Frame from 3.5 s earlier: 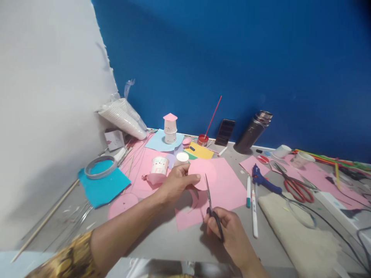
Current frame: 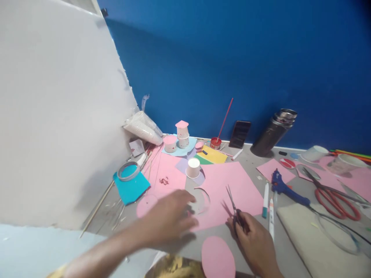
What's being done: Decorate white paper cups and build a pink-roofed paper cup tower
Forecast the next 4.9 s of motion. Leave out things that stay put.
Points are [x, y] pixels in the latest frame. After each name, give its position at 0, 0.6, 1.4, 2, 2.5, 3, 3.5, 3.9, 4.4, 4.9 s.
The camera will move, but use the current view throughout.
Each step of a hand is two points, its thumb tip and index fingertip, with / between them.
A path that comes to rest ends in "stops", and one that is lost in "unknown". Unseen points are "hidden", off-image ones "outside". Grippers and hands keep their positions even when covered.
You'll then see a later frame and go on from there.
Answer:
black-handled scissors: [235, 210] [235, 209] [224, 203] stops
pink paper circle: [218, 259] [196, 232] [190, 223] stops
white paper cup: [193, 168] [193, 168] [193, 168] [193, 167] [196, 167] [201, 169] [204, 174] [202, 172] stops
white marker with peach tip: [271, 219] [271, 219] [271, 219] [271, 219] [271, 219] [271, 219] [271, 215] [278, 223] [247, 167] [245, 172]
left hand: [194, 217]/[196, 203] [192, 274]/[200, 217] [189, 181]/[191, 174] [195, 174]/[189, 157] [196, 167]/[193, 158] [197, 163]/[203, 158] [202, 167]/[206, 165] [199, 166]/[207, 167] [194, 163]/[204, 164] [196, 162]/[205, 164]
right hand: [231, 217]/[235, 221] [230, 215]/[236, 221] [230, 213]/[233, 215] [237, 233]/[239, 252] [233, 230]/[237, 248] [292, 221]/[287, 234] [264, 225]/[273, 223] [283, 230]/[271, 219] [242, 167]/[236, 163] [245, 167]/[241, 170]

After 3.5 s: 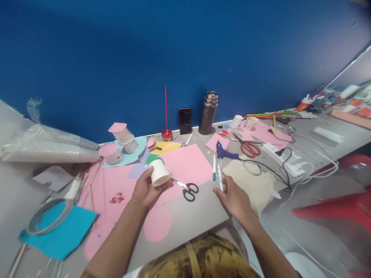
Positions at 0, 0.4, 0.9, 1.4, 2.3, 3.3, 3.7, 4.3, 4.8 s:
white marker with peach tip: [220, 178] [223, 182] [188, 153] [189, 157] [187, 163] [187, 171] stops
left hand: [156, 167]/[161, 163] [153, 167]/[162, 164] [147, 166]/[158, 163] [148, 164]/[160, 162] [154, 165]/[164, 163] [155, 164]/[164, 164] stops
right hand: [218, 188]/[222, 183] [226, 186]/[219, 182] [184, 155]/[181, 152] [189, 152]/[189, 156] [182, 163]/[184, 163] [181, 173]/[181, 173] [180, 174]/[181, 174] [181, 171]/[182, 169] [181, 172]/[181, 172]

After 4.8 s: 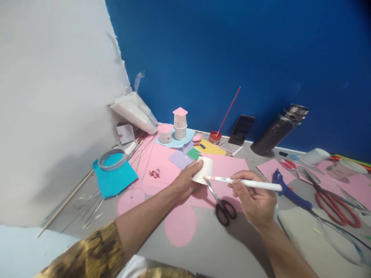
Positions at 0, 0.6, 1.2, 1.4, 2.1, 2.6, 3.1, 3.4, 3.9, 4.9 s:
left hand: [204, 159]/[207, 164] [205, 159]/[207, 164] [205, 160]/[206, 165] [204, 159]/[207, 165] [203, 159]/[207, 164] [200, 160]/[208, 165] [198, 160]/[209, 164] stops

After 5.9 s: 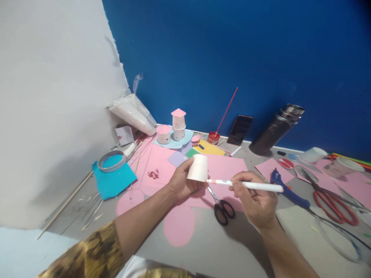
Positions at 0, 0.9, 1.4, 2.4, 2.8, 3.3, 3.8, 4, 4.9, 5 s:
white paper cup: [198, 168] [201, 174] stops
white marker with peach tip: [246, 185] [249, 181] [251, 181] [248, 181] [249, 181] [246, 182] [247, 183] [247, 182] [253, 179] [255, 179]
left hand: [194, 158]/[207, 162] [199, 162]/[206, 167] [199, 162]/[206, 165] [204, 163]/[205, 165] [204, 163]/[205, 165] [205, 164]/[206, 166] [203, 163]/[204, 165] [203, 163]/[204, 165] [199, 162]/[208, 164] [198, 162]/[209, 165]
right hand: [234, 181]/[232, 185] [236, 178]/[235, 177] [239, 176]/[237, 177] [235, 178]/[234, 178] [237, 178]/[235, 178] [233, 179]/[232, 180] [234, 179]/[232, 181] [233, 179]/[232, 179] [242, 173]/[239, 176] [243, 172]/[240, 176]

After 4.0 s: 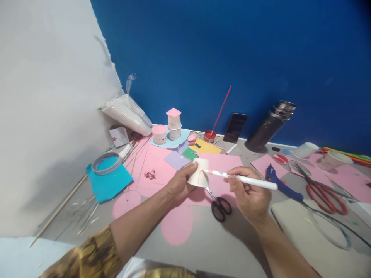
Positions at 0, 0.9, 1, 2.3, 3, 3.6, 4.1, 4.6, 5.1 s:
white marker with peach tip: [242, 178] [248, 175] [249, 175] [247, 178] [247, 178] [240, 180] [249, 177] [241, 182] [240, 180]
right hand: [228, 176]/[228, 176] [236, 169]/[234, 173] [238, 169]/[235, 173] [235, 172]/[233, 176] [233, 173]/[232, 175] [227, 176]/[227, 178] [238, 171]/[236, 176] [227, 178]/[226, 178] [227, 177]/[226, 179]

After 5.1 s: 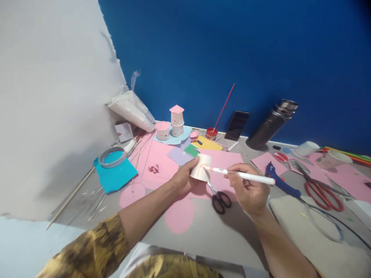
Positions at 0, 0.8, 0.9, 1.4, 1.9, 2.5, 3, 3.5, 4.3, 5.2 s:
white marker with peach tip: [240, 175] [239, 178] [242, 175] [245, 173] stops
right hand: [228, 172]/[227, 173] [230, 173]/[228, 178] [232, 171]/[230, 175] [235, 170]/[232, 173] [235, 171]/[233, 177] [235, 171]/[233, 175] [237, 169]/[234, 173] [238, 168]/[235, 174] [237, 169]/[234, 173] [235, 170]/[233, 173]

